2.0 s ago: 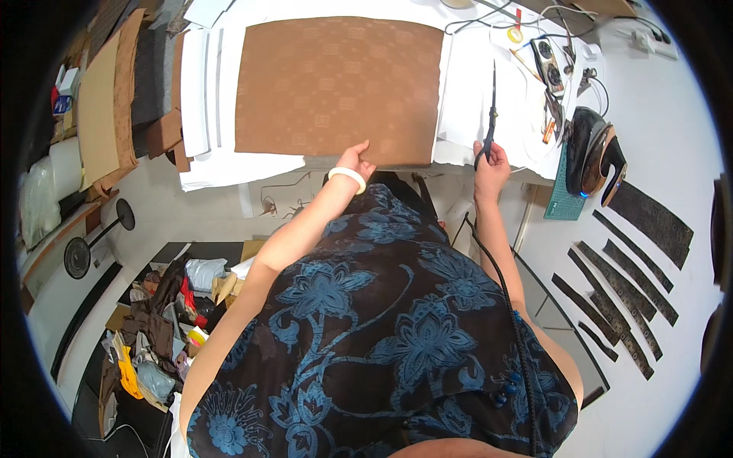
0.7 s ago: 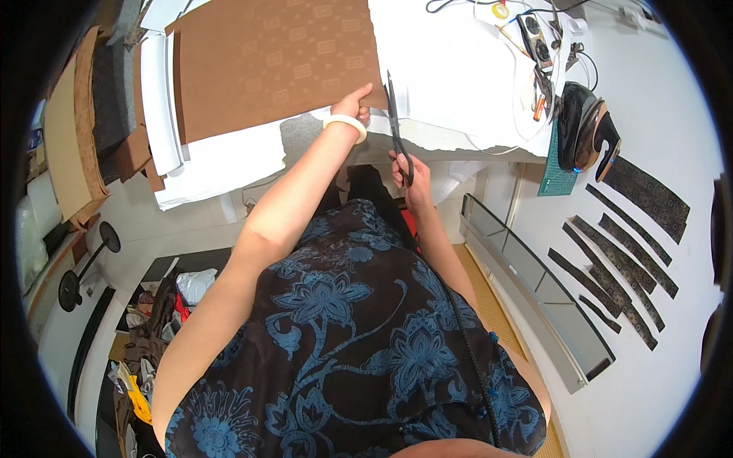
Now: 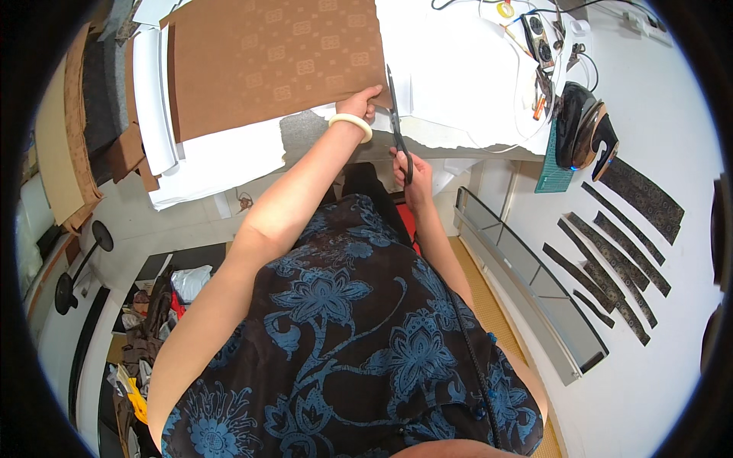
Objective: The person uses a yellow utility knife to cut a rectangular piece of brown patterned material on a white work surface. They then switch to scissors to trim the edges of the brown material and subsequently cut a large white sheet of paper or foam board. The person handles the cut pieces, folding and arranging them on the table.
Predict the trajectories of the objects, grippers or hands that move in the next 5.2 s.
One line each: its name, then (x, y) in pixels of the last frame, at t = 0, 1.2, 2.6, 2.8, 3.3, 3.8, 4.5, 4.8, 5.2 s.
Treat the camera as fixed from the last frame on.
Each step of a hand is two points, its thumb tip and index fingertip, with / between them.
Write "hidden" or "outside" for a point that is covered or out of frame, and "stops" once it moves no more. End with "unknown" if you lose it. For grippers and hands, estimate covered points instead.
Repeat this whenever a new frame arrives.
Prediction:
black tailor's scissors: (395, 119) (394, 120) (394, 116) (394, 113) (394, 112) (393, 108) (391, 102) (392, 98) (393, 94)
left hand: (380, 87)/(369, 89) (381, 89)/(372, 93) (367, 92)/(353, 94) (368, 93)/(354, 94) (367, 94)/(356, 96) (367, 101)/(356, 102) (366, 107)/(355, 107) stops
right hand: (399, 153)/(390, 150) (398, 151)/(390, 151) (393, 146)/(389, 152) (393, 144)/(389, 150) (393, 144)/(388, 149) (394, 138)/(386, 142) (393, 130)/(388, 140) stops

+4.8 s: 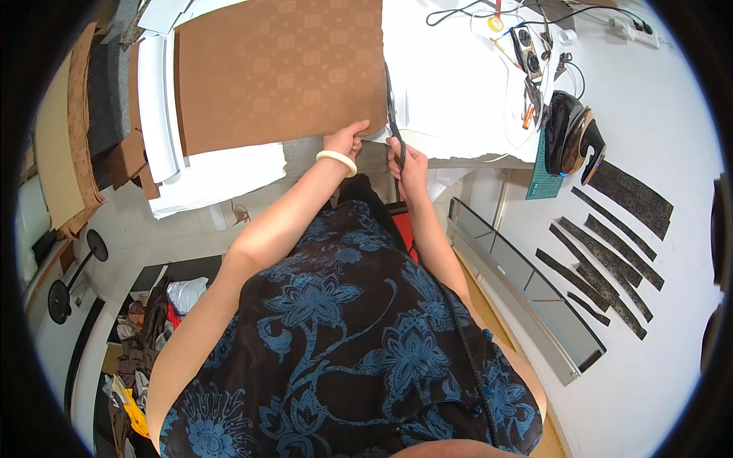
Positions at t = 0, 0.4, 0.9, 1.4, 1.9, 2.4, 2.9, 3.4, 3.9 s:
black tailor's scissors: (392, 111) (392, 107) (394, 103) (395, 105) (393, 97) (394, 91) (395, 88) stops
right hand: (394, 140)/(389, 150) (394, 138)/(390, 146) (396, 130)/(391, 140) (393, 131)/(390, 140) (393, 124)/(388, 133) (396, 117)/(392, 130) (398, 113)/(394, 129) (396, 111)/(392, 128) (397, 109)/(393, 122)

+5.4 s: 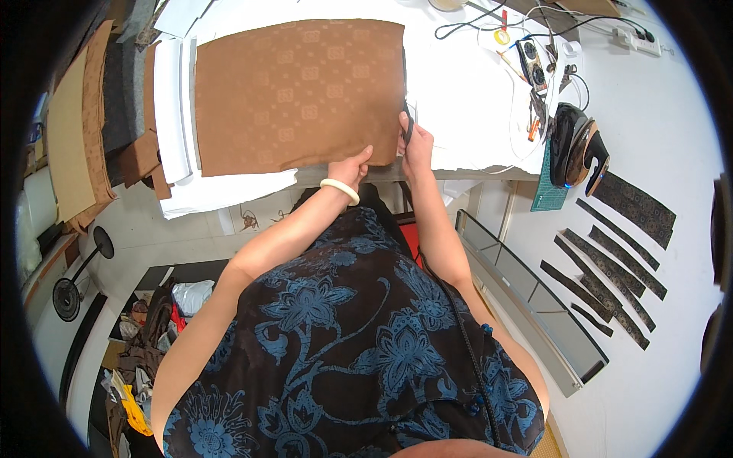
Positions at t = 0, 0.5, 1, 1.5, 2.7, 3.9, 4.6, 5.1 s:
brown patterned fabric with white backing: (301, 95) (301, 99) (301, 103) (297, 102) (285, 73) stops
black tailor's scissors: (405, 93) (405, 89) (406, 81) (404, 76) (490, 151) (529, 228) (540, 250) (508, 219)
large white backing offcut: (451, 97) (451, 97) (451, 97) (451, 97) (436, 95) (447, 134) (513, 214) (484, 164)
left hand: (372, 149)/(365, 149) (370, 153)/(364, 156) (371, 159)/(365, 161) (369, 159)/(362, 160) (392, 72)/(384, 70) (424, 85)/(412, 62) (465, 195)/(477, 195) (444, 129)/(455, 130)
right hand: (404, 114)/(400, 129) (404, 108)/(400, 123) (403, 100)/(400, 114) (400, 92)/(394, 103) (470, 172)/(463, 174) (500, 234)/(495, 231) (516, 255)/(513, 250) (483, 235)/(479, 232)

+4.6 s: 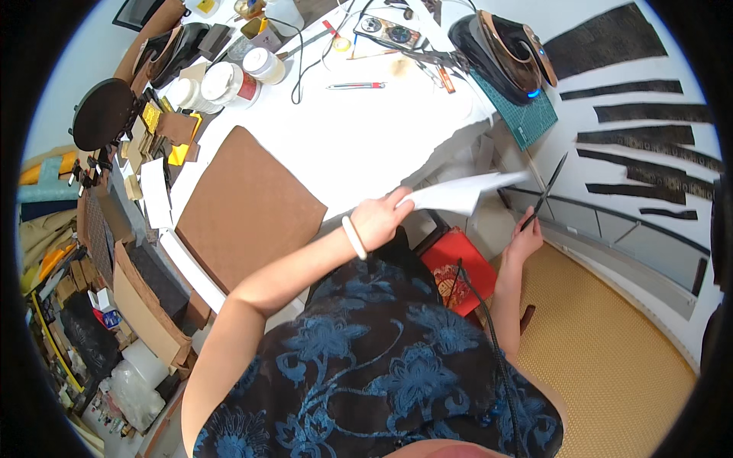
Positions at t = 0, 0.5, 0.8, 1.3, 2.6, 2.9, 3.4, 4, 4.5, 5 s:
brown patterned fabric with white backing: (246, 206) (246, 206) (246, 206) (246, 206) (278, 193) (270, 199) (225, 237) (192, 199) (239, 184) (229, 206)
black tailor's scissors: (545, 192) (496, 190) (499, 175) (415, 120) (404, 104) stops
large white backing offcut: (460, 191) (394, 173) (381, 106) (379, 53) stops
left hand: (395, 214)/(404, 206) (338, 177)/(346, 171) (325, 89)/(311, 84) (329, 187)/(318, 171) (220, 281)/(204, 283) (222, 278)/(207, 276) (251, 238)/(242, 226) (118, 270)/(114, 254) (218, 262)/(223, 255) (238, 261)/(243, 256)
right hand: (532, 212)/(527, 209) (486, 216)/(483, 216) (486, 200)/(486, 197) (417, 152)/(430, 139) (352, 153)/(359, 146) (353, 166)/(363, 154) (227, 236)/(222, 215) (279, 215)/(262, 227) (276, 171)/(275, 173) (261, 176)/(263, 160)

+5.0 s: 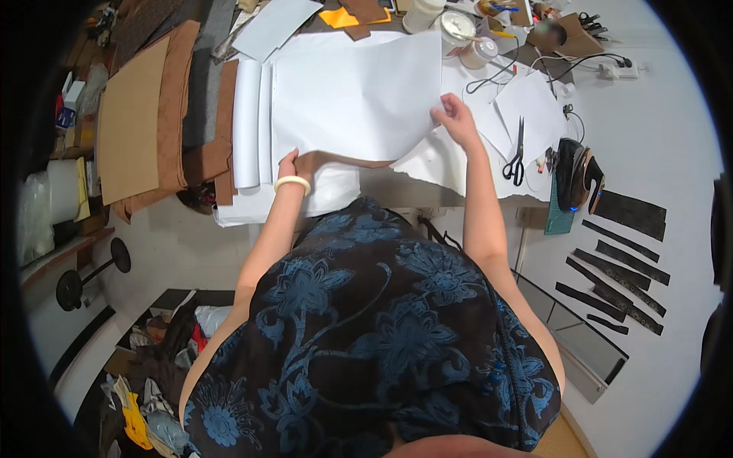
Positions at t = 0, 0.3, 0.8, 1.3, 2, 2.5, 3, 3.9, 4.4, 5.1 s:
curled white paper sheet: hidden hidden hidden hidden hidden hidden (557, 1) outside (569, 30) (533, 120)
left hand: (294, 148)/(302, 148) (295, 156)/(296, 159) (293, 162)/(288, 162) (348, 158)/(343, 146) (418, 102)/(407, 85) (417, 107)/(408, 87) (416, 110)/(407, 89) (420, 107)/(411, 86) (419, 102)/(406, 84) (515, 81)/(513, 85)
right hand: (432, 109)/(437, 100) (435, 101)/(450, 99) (446, 140)/(465, 134) (435, 150)/(435, 139) (568, 60)/(570, 54) outside outside outside (585, 49)/(583, 44) (547, 117)/(538, 113)

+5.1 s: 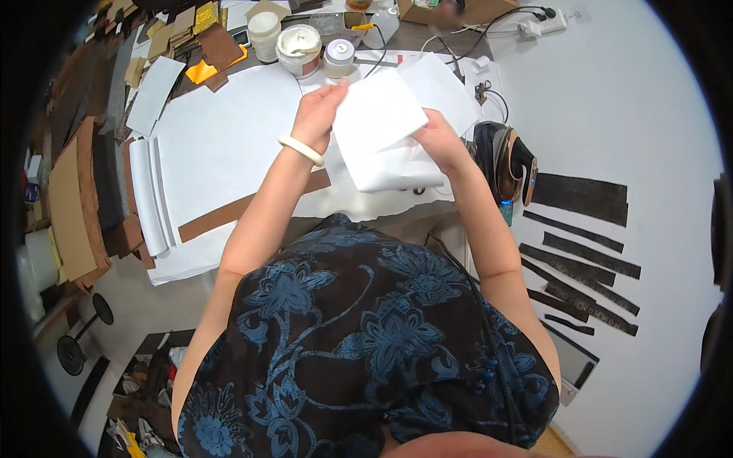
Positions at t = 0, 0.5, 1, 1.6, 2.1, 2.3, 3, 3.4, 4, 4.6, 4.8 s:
curled white paper sheet: (384, 128) (460, 214) hidden hidden hidden hidden hidden hidden hidden hidden hidden
small white paper piece: hidden (481, 70) (481, 70) (481, 70) (481, 70) (481, 70) (464, 48) (397, 111) (308, 222) (305, 173) (307, 178)
left hand: (351, 88)/(355, 92) (300, 122)/(296, 116) (284, 131)/(275, 119) (287, 132)/(275, 119) (287, 129)/(271, 116) (288, 129)/(269, 117) (287, 136)/(265, 122) (372, 142)/(387, 127) (293, 237)/(287, 240) (288, 182)/(286, 185) (290, 186)/(287, 189)
right hand: (398, 120)/(388, 118) (465, 240)/(467, 243) (436, 187)/(439, 191) (418, 130)/(419, 128) (466, 91)/(467, 90) (464, 71)/(465, 67) (460, 65)/(464, 62) (405, 139)/(410, 133) (329, 213)/(333, 213) (326, 167)/(330, 162) (327, 171)/(331, 165)

